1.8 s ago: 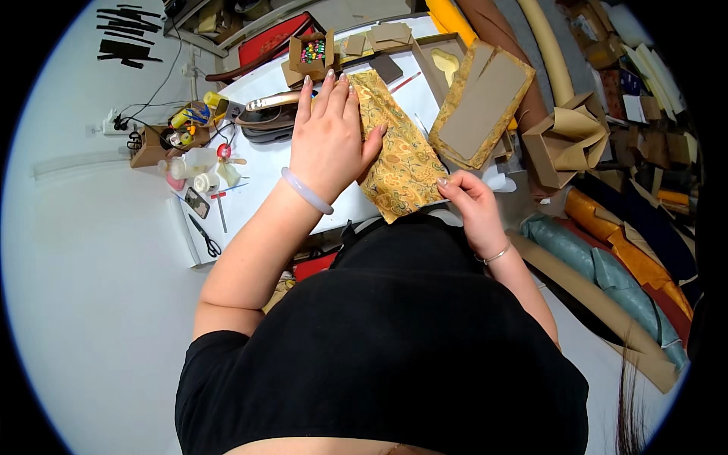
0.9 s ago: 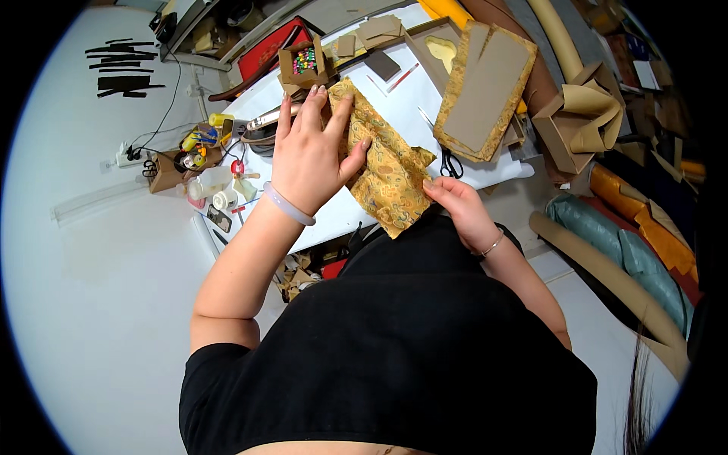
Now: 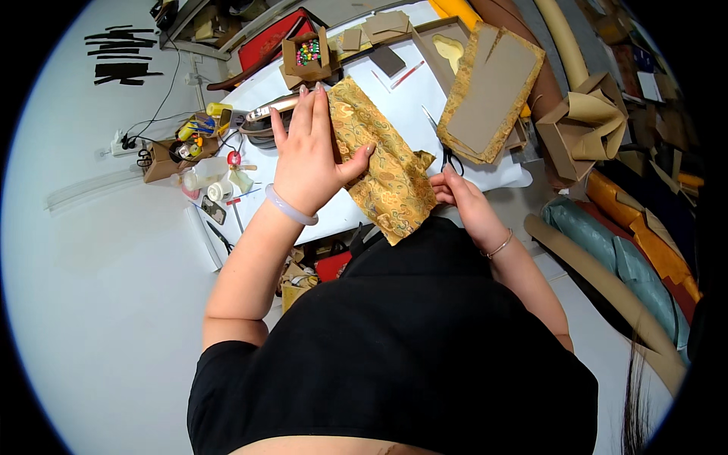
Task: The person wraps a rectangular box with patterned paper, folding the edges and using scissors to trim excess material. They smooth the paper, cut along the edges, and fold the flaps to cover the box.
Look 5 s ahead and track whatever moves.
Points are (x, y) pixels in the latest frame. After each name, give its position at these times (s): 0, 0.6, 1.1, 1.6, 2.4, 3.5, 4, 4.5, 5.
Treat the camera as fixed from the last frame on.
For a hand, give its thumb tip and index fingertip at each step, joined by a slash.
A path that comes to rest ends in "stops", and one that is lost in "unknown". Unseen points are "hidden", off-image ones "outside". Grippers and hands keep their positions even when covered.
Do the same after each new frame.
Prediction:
box wrapped in gold patterned paper: (381, 162) (383, 165) (384, 167) (378, 171) (351, 153) (359, 156) (363, 160) (371, 159) (363, 154)
left hand: (364, 147)/(321, 89) (365, 144)/(318, 89) (367, 145)/(317, 91) (361, 149)/(316, 96) (412, 249)/(402, 184) (353, 251)/(361, 222) (369, 230)/(377, 216) (378, 230)/(383, 222) (381, 228)/(397, 223)
right hand: (444, 167)/(428, 185) (425, 180)/(430, 187) (434, 176)/(430, 186) (421, 182)/(415, 192) (428, 164)/(409, 190) (393, 188)/(388, 175) (385, 194)/(386, 180) stops

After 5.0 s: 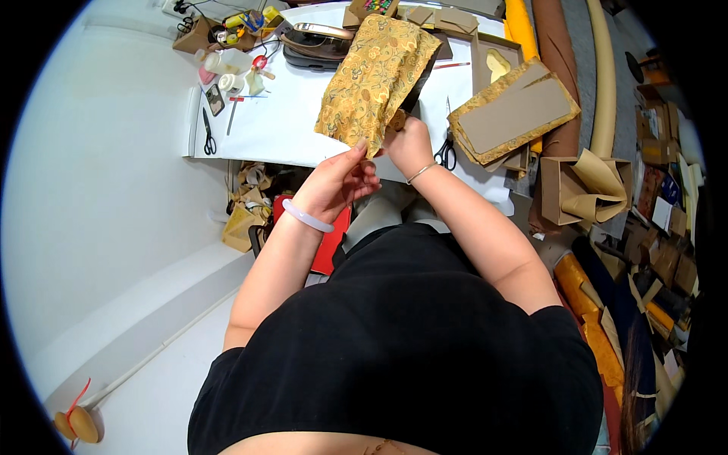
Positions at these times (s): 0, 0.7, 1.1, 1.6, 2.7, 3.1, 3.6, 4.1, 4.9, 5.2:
left hand: (358, 144)/(374, 153) (345, 123)/(356, 113) (349, 124)/(360, 113) (362, 134)/(371, 121) (366, 137)/(371, 119) (359, 133)/(364, 113) (349, 125)/(360, 110) (350, 128)/(358, 109) (360, 129)/(360, 107) (363, 131)/(361, 108)
right hand: (376, 131)/(383, 121) (393, 125)/(392, 117) (383, 110)/(378, 98) (403, 158)/(393, 117) (381, 142)/(390, 130) (380, 145)/(383, 126) (379, 135)/(381, 122) (380, 137)/(379, 120) stops

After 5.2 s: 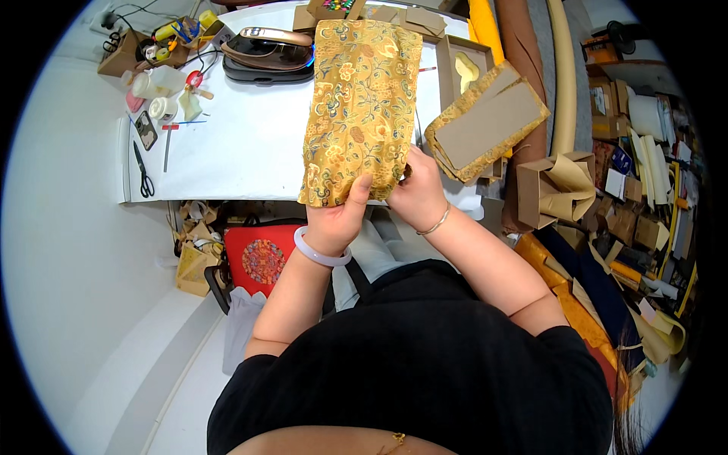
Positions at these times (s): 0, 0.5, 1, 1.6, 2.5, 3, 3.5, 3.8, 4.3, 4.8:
large black-handled scissors: (419, 131) (419, 131) (419, 131) (419, 131) (419, 131) (419, 131) (419, 131) (419, 131) (423, 150) (504, 208)
right hand: (374, 173)/(374, 150) (372, 177)/(374, 152) (376, 177)/(375, 153) (381, 178)/(382, 142) (382, 109)/(354, 66) (368, 105)/(345, 65) (420, 81)/(419, 37) (419, 176)/(422, 175) (405, 177)/(418, 173) (492, 219)/(483, 213)

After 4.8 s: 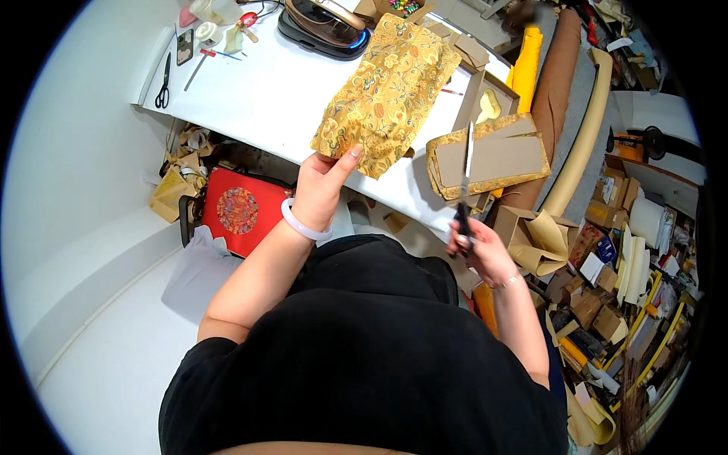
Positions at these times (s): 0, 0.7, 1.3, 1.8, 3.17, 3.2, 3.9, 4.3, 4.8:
large black-handled scissors: (464, 200) (454, 222) (440, 195) (439, 169) (451, 173) (452, 173) (453, 169) (450, 170) (447, 171)
left hand: (354, 150)/(357, 133) (345, 151)/(353, 136) (356, 157)/(359, 135) (358, 159)/(359, 137) (369, 166)/(370, 149) (369, 166)/(370, 149) (361, 162)/(361, 142) stops
right hand: (457, 235)/(452, 228) (479, 277)/(483, 251) (494, 260)/(489, 233) (503, 228)/(493, 200) (510, 225)/(492, 198) (511, 226)/(493, 199) (507, 227)/(494, 204) stops

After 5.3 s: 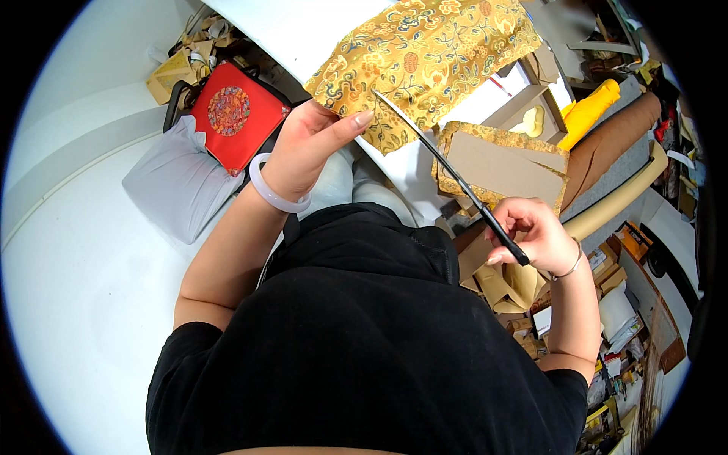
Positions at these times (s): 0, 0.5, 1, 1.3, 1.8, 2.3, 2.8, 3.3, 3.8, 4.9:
box wrapped in gold patterned paper: (422, 61) (421, 62) (422, 60) (416, 54) (418, 43) (413, 32) stops
large black-handled scissors: (457, 180) (457, 184) (454, 186) (458, 184) (464, 153) (468, 132) (472, 147) (467, 133) (456, 122) (462, 123)
left hand: (362, 114)/(373, 90) (359, 113)/(372, 87) (359, 114)/(375, 91) (357, 111)/(371, 85) (365, 115)/(379, 94) (362, 113)/(378, 90) (365, 111)/(380, 90) (381, 121)/(395, 92) (387, 126)/(400, 96) (394, 133)/(404, 104)
right hand: (489, 261)/(493, 237) (486, 273)/(489, 240) (484, 273)/(484, 236) (490, 274)/(488, 239) (508, 242)/(507, 203) (524, 219)/(523, 181) (528, 231)/(529, 193) (527, 217)/(528, 178) (530, 206)/(522, 165) (542, 201)/(534, 163)

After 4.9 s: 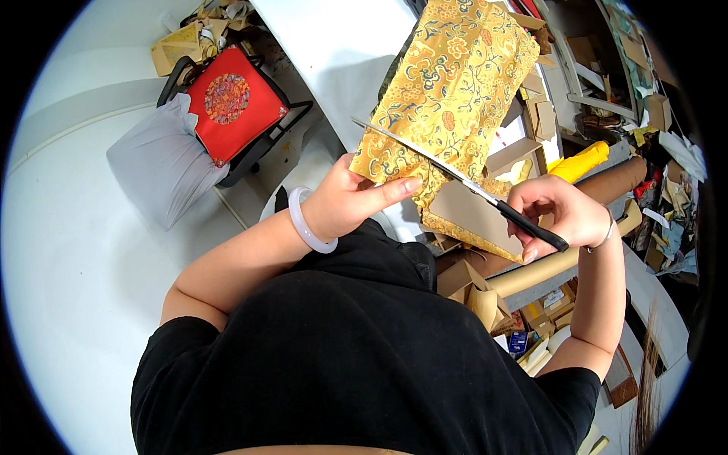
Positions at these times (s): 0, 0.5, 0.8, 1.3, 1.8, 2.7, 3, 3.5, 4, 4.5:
box wrapped in gold patterned paper: (450, 93) (451, 92) (452, 91) (447, 90) (447, 87) (451, 67) (456, 73) (442, 73) (435, 86) (451, 106)
large black-handled scissors: (469, 184) (465, 184) (467, 188) (464, 186) (461, 189) (535, 187) (502, 50) (491, 36) (495, 36) (498, 30)
narrow strip of gold patterned paper: hidden hidden hidden hidden hidden (410, 167) (412, 173) (315, 146) (251, 148) (260, 159)
left hand: (410, 185)/(423, 158) (409, 186)/(421, 156) (411, 188)/(424, 159) (408, 188)/(422, 152) (408, 190)/(421, 156) (406, 187)/(424, 166) (411, 199)/(424, 183) (317, 167)/(308, 151) (257, 165)/(250, 125) (249, 137)/(241, 105)
right hand: (521, 266)/(521, 231) (518, 263)/(521, 232) (517, 268)/(520, 237) (514, 268)/(516, 235) (511, 267)/(522, 241) (580, 334)/(562, 260) (476, 143)/(518, 108) (461, 122)/(505, 99) (465, 107)/(506, 93) (459, 110)/(510, 104)

